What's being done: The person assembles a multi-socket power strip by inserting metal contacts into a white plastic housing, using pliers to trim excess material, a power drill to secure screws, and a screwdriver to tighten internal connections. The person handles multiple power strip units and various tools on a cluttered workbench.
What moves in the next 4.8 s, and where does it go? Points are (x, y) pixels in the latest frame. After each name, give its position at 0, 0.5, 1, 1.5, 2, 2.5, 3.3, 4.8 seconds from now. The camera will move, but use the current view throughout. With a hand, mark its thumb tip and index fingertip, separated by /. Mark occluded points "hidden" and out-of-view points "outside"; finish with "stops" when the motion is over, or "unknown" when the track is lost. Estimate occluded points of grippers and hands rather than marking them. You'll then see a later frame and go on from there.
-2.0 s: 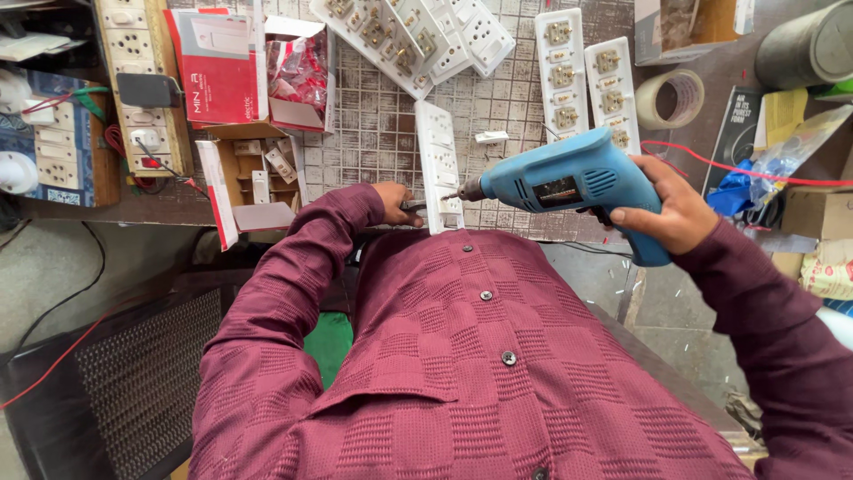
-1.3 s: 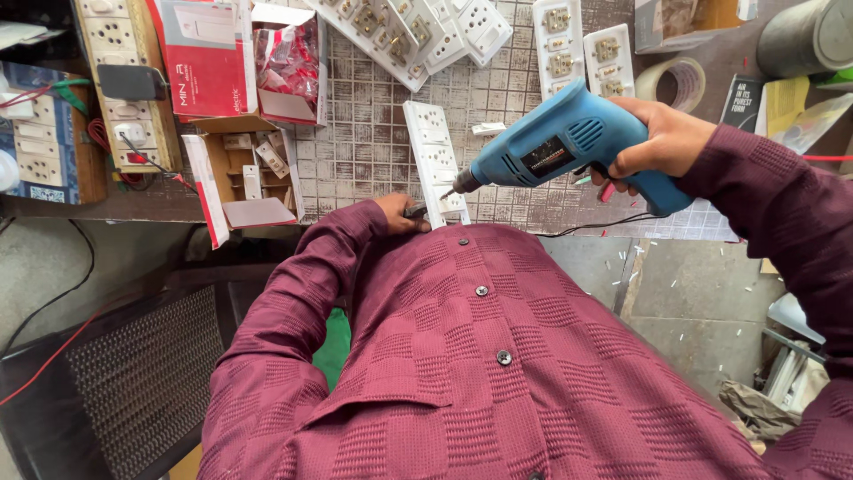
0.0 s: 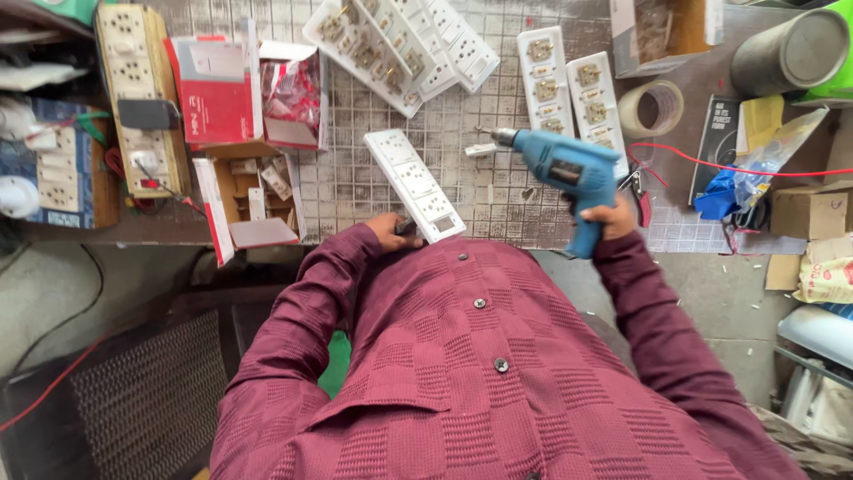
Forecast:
white socket and switch plate: (413, 185) (420, 179) (444, 143) (479, 161) (514, 225) (526, 237) (518, 241) (501, 191)
blue power drill: (566, 167) (614, 209) stops
red-handled combination pliers: (404, 227) (426, 239) (443, 262) (561, 387) hidden hidden hidden (680, 323)
left hand: (429, 246)/(417, 238) (436, 235)/(423, 231) (435, 218)/(436, 220) (445, 181)/(434, 166) (489, 210)/(502, 180) (508, 213)/(512, 188) (516, 216)/(525, 182) (490, 161)/(424, 88)
right hand: (584, 210)/(575, 179) (501, 231)/(502, 195) (491, 129)/(483, 123) (519, 149)/(509, 145) (555, 202)/(549, 186) (576, 206)/(582, 180) (558, 213)/(543, 198) (536, 190)/(486, 154)

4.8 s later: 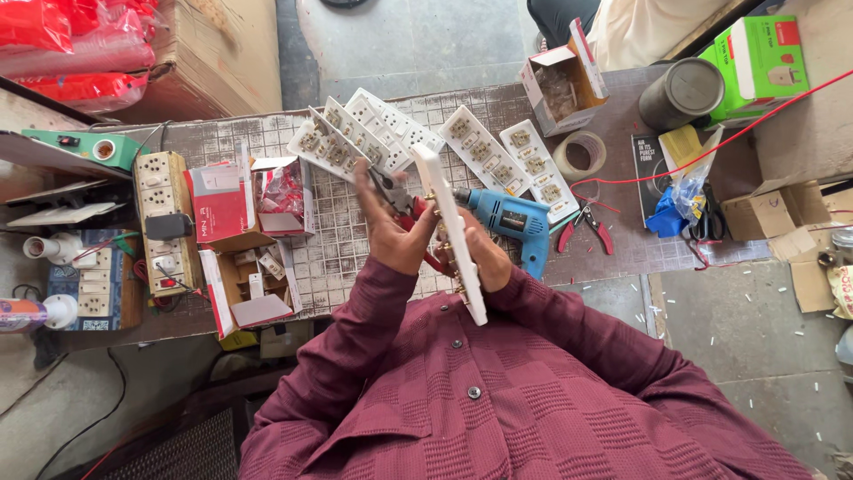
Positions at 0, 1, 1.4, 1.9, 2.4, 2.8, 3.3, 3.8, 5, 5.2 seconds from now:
white socket and switch plate: (450, 235) (327, 239) (331, 247) (341, 241) (384, 239) (384, 235) (390, 233) (389, 230) (378, 219) (378, 220)
red-handled combination pliers: (411, 213) (429, 259) (438, 256) stops
green and yellow screwdriver: hidden hidden hidden hidden (528, 208) (527, 200) (475, 222) (473, 219) (476, 231) (472, 236)
left hand: (434, 211)/(371, 165) (319, 232)/(309, 207) (330, 241)/(321, 215) (343, 242)/(337, 212) (379, 236)/(381, 198) (388, 231)/(383, 199) (402, 229)/(392, 199) (406, 226)/(393, 197) (401, 227)/(383, 202) (400, 227)/(383, 202)
right hand: (477, 228)/(437, 209) (466, 233)/(455, 237) (474, 235)/(474, 229) (526, 239)/(548, 226) (517, 213)/(507, 201) (532, 206)/(524, 191) (499, 240)/(483, 222) (498, 241)/(484, 222) (489, 249)/(484, 230) (482, 255)/(475, 235)

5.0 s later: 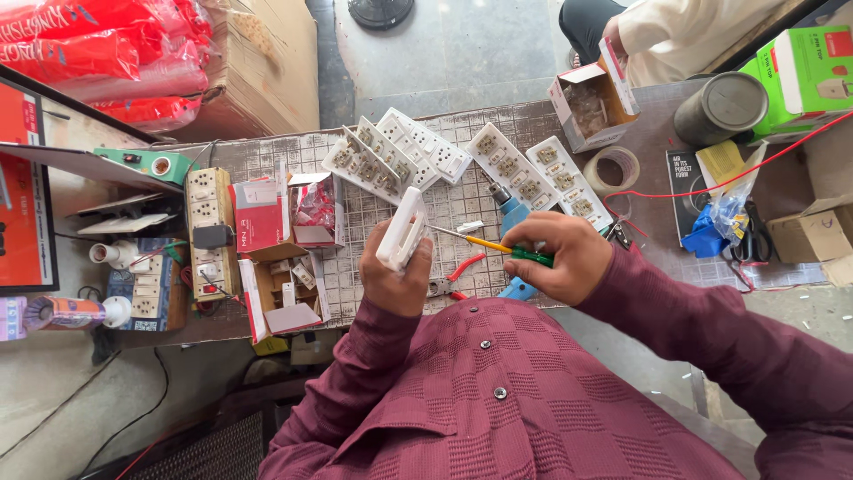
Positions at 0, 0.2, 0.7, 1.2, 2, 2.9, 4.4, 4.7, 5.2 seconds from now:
white socket and switch plate: (404, 235) (403, 235) (409, 248) (408, 249) (404, 252) (392, 265) (382, 294) (388, 303) (377, 314)
red-handled combination pliers: (454, 280) (454, 280) (454, 280) (454, 280) (454, 280) (454, 280) (454, 280) (435, 297) (445, 284)
left hand: (425, 243)/(409, 218) (424, 243)/(408, 218) (424, 245)/(411, 222) (424, 247)/(410, 225) (399, 248)/(386, 217) (385, 255)/(380, 226) (304, 269)/(349, 267) (344, 235)/(370, 251) (331, 230)/(370, 257)
right hand: (512, 266)/(507, 247) (504, 272)/(498, 252) (501, 271)/(492, 244) (514, 281)/(490, 242) (494, 244)/(498, 239) (520, 258)/(539, 252) (532, 262)/(554, 240) (467, 306)/(447, 272) (491, 277)/(475, 263)

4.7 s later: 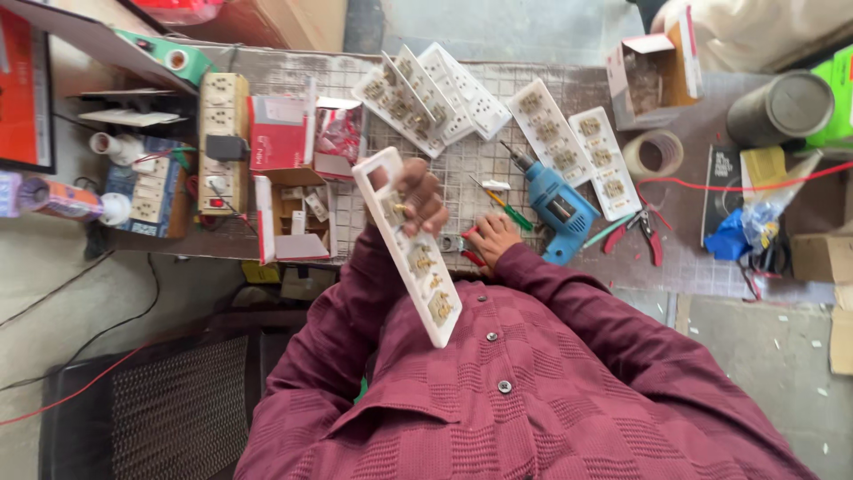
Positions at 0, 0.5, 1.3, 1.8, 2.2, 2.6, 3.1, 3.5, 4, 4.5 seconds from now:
white socket and switch plate: (408, 247) (402, 254) (415, 254) (401, 249) (408, 228) (418, 243) (414, 242) (447, 197) (447, 166) (467, 208)
red-handled combination pliers: (468, 245) (499, 227) (505, 301) (529, 283) (513, 271) (497, 264) (490, 273) (476, 250) (462, 246) (447, 260)
left hand: (374, 168)/(398, 189) (369, 157)/(405, 193) (412, 160)/(444, 205) (432, 161)/(445, 206) (445, 169)/(462, 200) (449, 181)/(471, 213) (447, 177)/(464, 217) (394, 147)/(419, 157) (481, 214)/(486, 208) (465, 253)/(473, 252)
right hand: (474, 267)/(461, 230) (508, 242)/(493, 225) (533, 345)/(478, 332) (509, 299)/(470, 304) (502, 280)/(470, 296) (501, 281)/(465, 289) (496, 278)/(459, 287) (482, 284)/(462, 276) (454, 274)/(455, 228) (502, 242)/(489, 217)

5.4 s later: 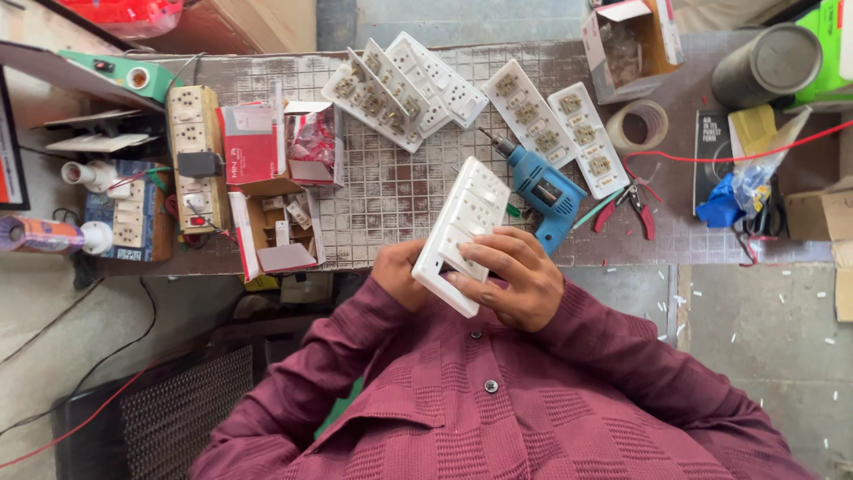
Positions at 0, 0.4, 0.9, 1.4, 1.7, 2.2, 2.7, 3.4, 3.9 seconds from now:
white socket and switch plate: (464, 235) (424, 234) (425, 232) (426, 243) (425, 245) (426, 251) (426, 251) (419, 250) (412, 246)
blue power drill: (545, 188) (546, 190) (562, 195) (560, 239) (550, 232) (546, 232) (543, 223) (540, 217) (529, 210)
red-handled combination pliers: (400, 253) (391, 251) (386, 237) (386, 243) (385, 245) (387, 255) (387, 256) (379, 258) hidden
left hand: (443, 267)/(445, 247) (408, 251)/(405, 248) (399, 242)/(400, 238) (391, 252)/(392, 247) (392, 252)/(389, 249) (392, 264)/(391, 259) (400, 265)/(401, 256) (387, 265)/(392, 257) (388, 264)/(395, 253)
right hand: (470, 289)/(449, 278) (537, 224)/(574, 204) (566, 232)/(572, 204) (593, 295)/(586, 251) (585, 292)/(576, 246) (592, 288)/(566, 230) (590, 282)/(563, 226) (585, 283)/(554, 223) (572, 279)/(544, 223)

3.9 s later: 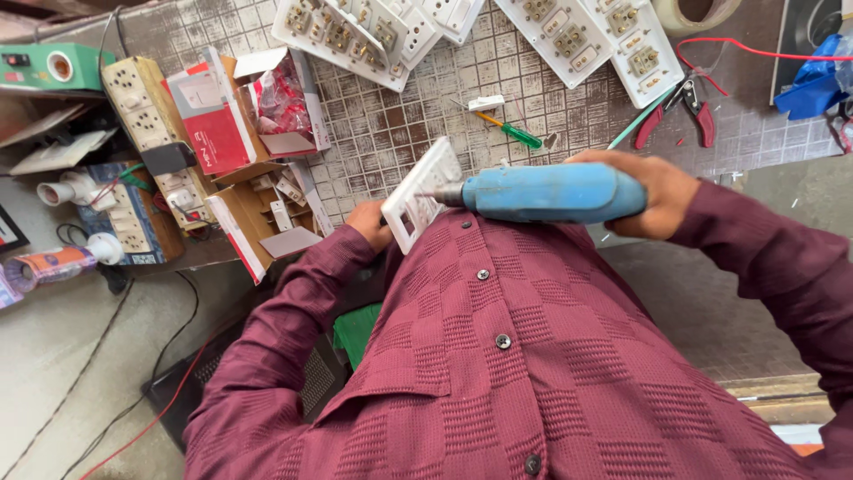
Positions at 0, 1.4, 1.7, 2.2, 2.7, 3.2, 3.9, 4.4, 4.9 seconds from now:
white socket and switch plate: (422, 195) (462, 165) (484, 155) (508, 175) (510, 231) (514, 238) (515, 239) (514, 243) (514, 246)
blue power drill: (550, 193) (602, 149) stops
red-handled combination pliers: hidden (436, 171) (406, 163) (411, 175) (419, 192) stops
left hand: (401, 220)/(407, 206) (464, 175)/(452, 172) (431, 167)/(405, 156) (471, 190)/(477, 153) (507, 202)/(525, 197) (483, 234)/(492, 231) (471, 237)/(488, 221) (475, 242)/(485, 230) (469, 247)/(481, 233)
right hand: (610, 228)/(571, 164) (477, 179)/(462, 148) (525, 172)/(550, 163) (545, 195)/(573, 191) (536, 236)/(535, 179) (497, 199)/(492, 192) (505, 251)/(499, 223) stops

